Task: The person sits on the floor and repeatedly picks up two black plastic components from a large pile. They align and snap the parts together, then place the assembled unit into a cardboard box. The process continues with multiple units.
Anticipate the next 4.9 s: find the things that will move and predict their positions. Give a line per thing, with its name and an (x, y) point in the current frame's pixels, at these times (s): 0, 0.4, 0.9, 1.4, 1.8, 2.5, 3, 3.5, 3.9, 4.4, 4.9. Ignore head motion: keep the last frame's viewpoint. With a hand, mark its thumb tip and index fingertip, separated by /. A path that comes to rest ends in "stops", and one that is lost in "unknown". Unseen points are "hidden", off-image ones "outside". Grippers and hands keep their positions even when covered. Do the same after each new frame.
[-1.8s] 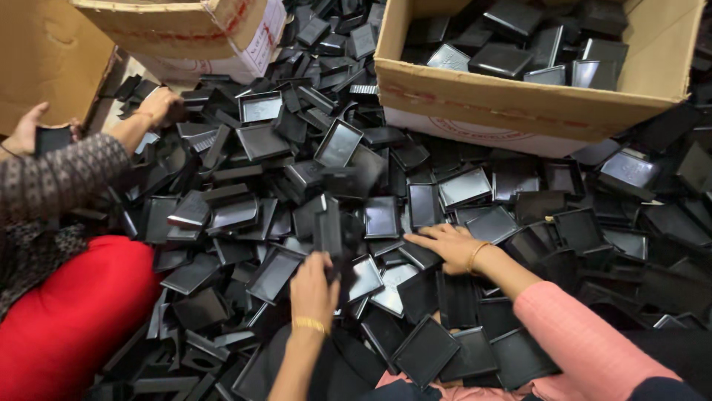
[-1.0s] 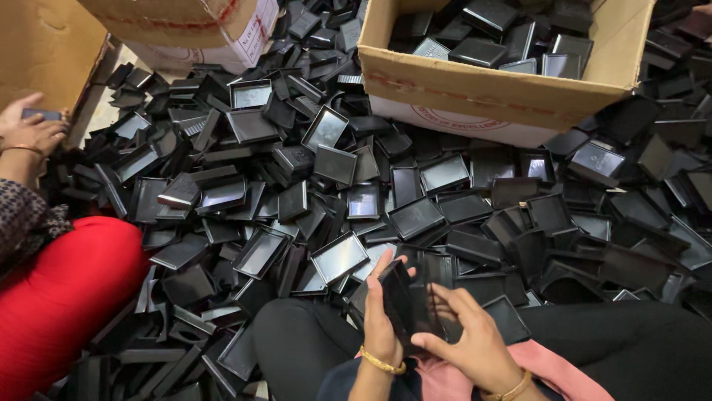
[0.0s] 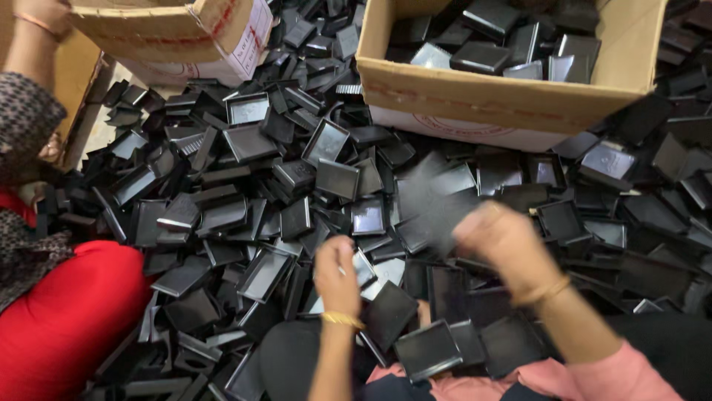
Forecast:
black plastic ribbed case half: (436, 203) (502, 9) (502, 9) hidden hidden hidden hidden hidden hidden hidden hidden
black plastic tray half: (436, 203) (502, 9) (502, 9) hidden hidden hidden hidden hidden hidden hidden hidden
black plastic ribbed case half: (294, 175) (294, 170) (416, 277) (422, 347) (432, 346) (434, 360) (531, 74) hidden hidden hidden hidden
black plastic tray half: hidden hidden (486, 258) (437, 351) (436, 347) (432, 363) (529, 73) hidden hidden hidden hidden
black plastic ribbed case half: hidden hidden hidden hidden hidden hidden hidden (451, 345) (443, 331) (443, 325) (426, 338)
black plastic tray half: hidden hidden hidden hidden hidden hidden hidden (487, 288) (462, 324) (454, 323) (430, 344)
left hand: (344, 245)/(346, 242) (302, 167)/(266, 158) (382, 272)/(387, 247) (384, 302)/(412, 286) (397, 302)/(420, 283) (396, 309)/(395, 321) (424, 286)/(418, 243) (432, 304)/(450, 286) (405, 296)/(437, 287) (405, 293)/(436, 281) (382, 295)/(402, 303)
right hand: (455, 227)/(455, 228) (467, 283)/(451, 235) (501, 293)/(494, 251) (435, 386)/(426, 324) (438, 371)/(437, 312) (436, 382)/(431, 356) (531, 207)/(514, 184) (500, 303)/(501, 282) (465, 368)/(477, 310) (463, 375)/(467, 325) (439, 380)/(454, 350)

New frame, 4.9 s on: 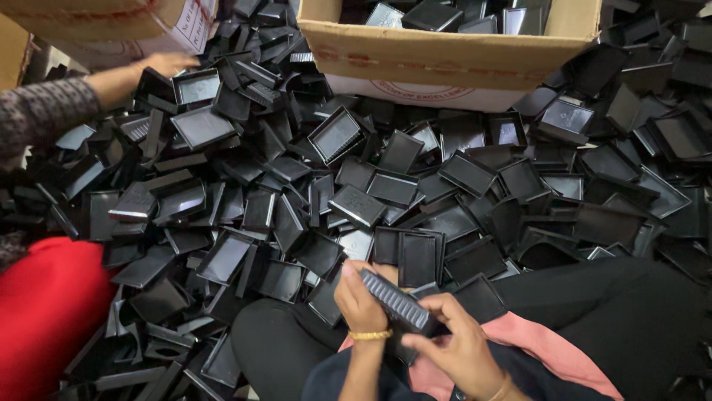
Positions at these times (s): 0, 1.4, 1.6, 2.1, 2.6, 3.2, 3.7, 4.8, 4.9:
black plastic ribbed case half: hidden (391, 287) (397, 286) (395, 292) (399, 292) (373, 301) outside stops
black plastic tray half: hidden (400, 287) (403, 286) (404, 290) (409, 292) (375, 304) outside stops
black plastic ribbed case half: hidden hidden hidden hidden hidden hidden (388, 193) (394, 280) (392, 284)
black plastic tray half: hidden hidden hidden hidden hidden hidden (455, 175) (408, 275) (407, 279)
left hand: (348, 266)/(370, 272) (368, 260)/(391, 252) (388, 268)/(392, 249) (364, 259)/(384, 242) (377, 256)/(397, 243) (334, 265)/(340, 276) (403, 218)/(399, 215) (377, 269)/(387, 242) (375, 271)/(386, 243)
right hand: (409, 341)/(422, 311) (402, 316)/(401, 281) (403, 312)/(406, 268) (408, 317)/(408, 268) (414, 318)/(405, 272) (394, 302)/(400, 283) (442, 195)/(447, 143) (398, 301)/(411, 248) (395, 302)/(412, 249)

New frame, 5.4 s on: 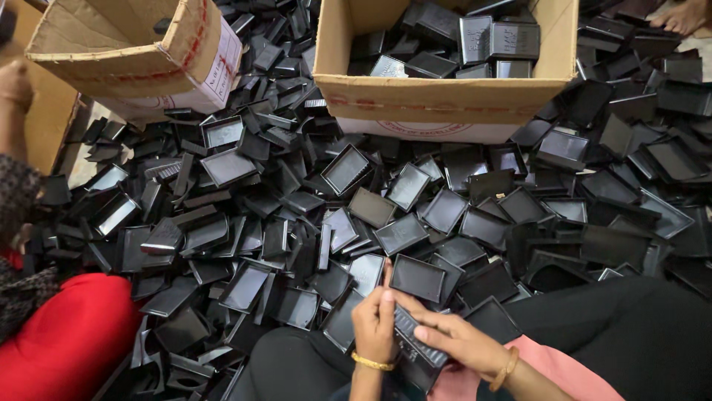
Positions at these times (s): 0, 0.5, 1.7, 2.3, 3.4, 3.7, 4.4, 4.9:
black plastic ribbed case half: (414, 340) (404, 183) (470, 3) (470, 3) (470, 3) (470, 3) (470, 3) hidden
black plastic tray half: (416, 345) (404, 183) (470, 3) (470, 3) (470, 3) (470, 3) (470, 3) hidden
black plastic ribbed case half: hidden hidden (392, 306) (397, 318) (366, 52) stops
black plastic tray half: hidden hidden (414, 302) (399, 323) (366, 52) stops
black plastic ribbed case half: hidden hidden hidden hidden (395, 285) (357, 335) (419, 321) (418, 337)
black plastic tray half: hidden hidden hidden hidden hidden hidden (434, 321) (427, 334)
left hand: (385, 292)/(397, 302) (356, 253)/(362, 248) (371, 286)/(386, 265) (375, 288)/(365, 308) (384, 310)/(373, 272) (315, 317)/(337, 300) (395, 297)/(398, 268) (391, 307)/(413, 287)
right hand: (413, 340)/(400, 321) (425, 202)/(421, 205) (409, 324)/(419, 277) (411, 342)/(411, 318) (425, 275)/(429, 247) (430, 245)/(396, 212) (440, 362)/(436, 317) (433, 371)/(426, 332)

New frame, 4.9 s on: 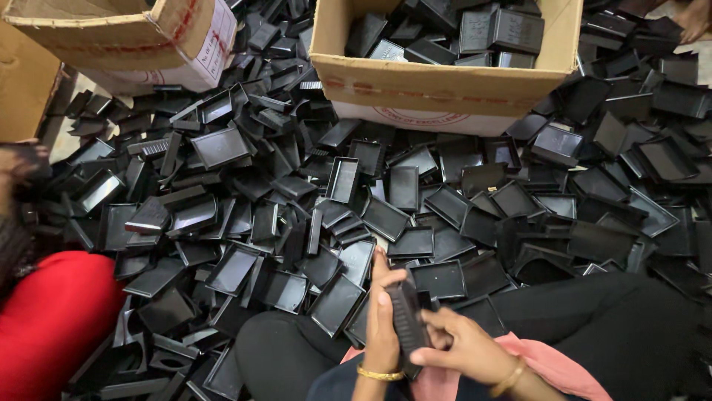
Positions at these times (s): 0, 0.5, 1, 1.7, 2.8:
black plastic ribbed case half: (405, 320) (403, 318) outside stops
black plastic tray half: (414, 317) (405, 320) outside stops
black plastic ribbed case half: (343, 179) (343, 179) (352, 179) (401, 302) (403, 295)
black plastic tray half: (385, 218) (385, 218) (388, 218) (419, 287) (405, 303)
left hand: (379, 294)/(402, 275) (364, 278)/(365, 293) (380, 183)/(369, 182) (372, 271)/(387, 248) (367, 264)/(375, 275)
right hand: (418, 358)/(413, 320) (411, 353)/(442, 337) (392, 255)/(389, 222) (416, 300)/(430, 254) (414, 322)/(422, 302)

